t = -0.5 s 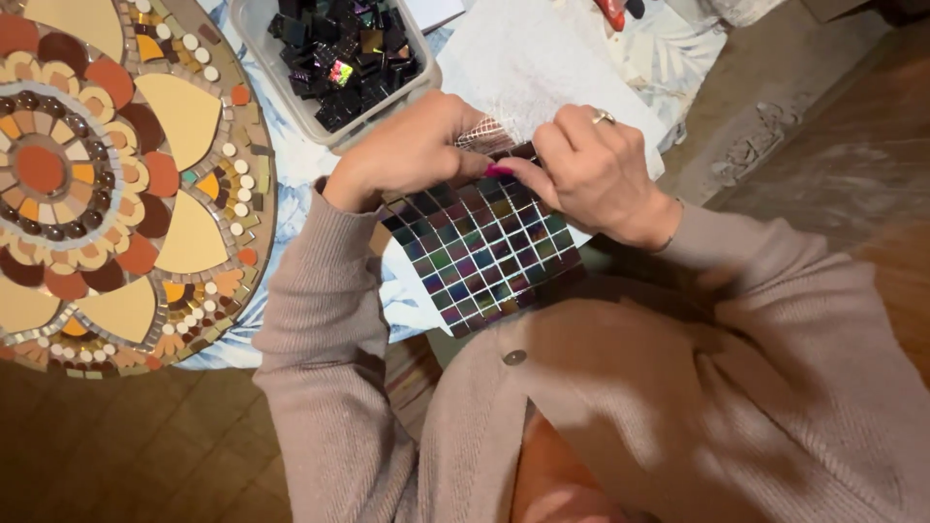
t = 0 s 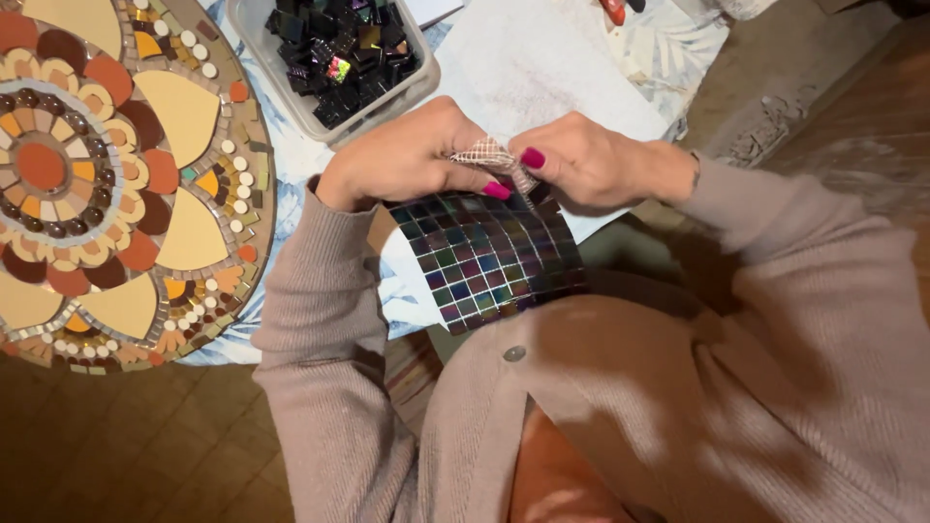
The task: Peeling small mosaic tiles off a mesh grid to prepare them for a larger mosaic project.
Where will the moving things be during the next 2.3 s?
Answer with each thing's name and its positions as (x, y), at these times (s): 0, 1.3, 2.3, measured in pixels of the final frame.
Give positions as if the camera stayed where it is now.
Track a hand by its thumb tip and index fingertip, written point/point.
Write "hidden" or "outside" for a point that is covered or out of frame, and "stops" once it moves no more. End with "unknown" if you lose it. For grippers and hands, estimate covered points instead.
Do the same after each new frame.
left hand: (487, 194)/(499, 194) (483, 195)/(477, 190) (485, 195)/(451, 191)
right hand: (524, 162)/(544, 188) (498, 176)/(524, 162) (530, 152)/(564, 152)

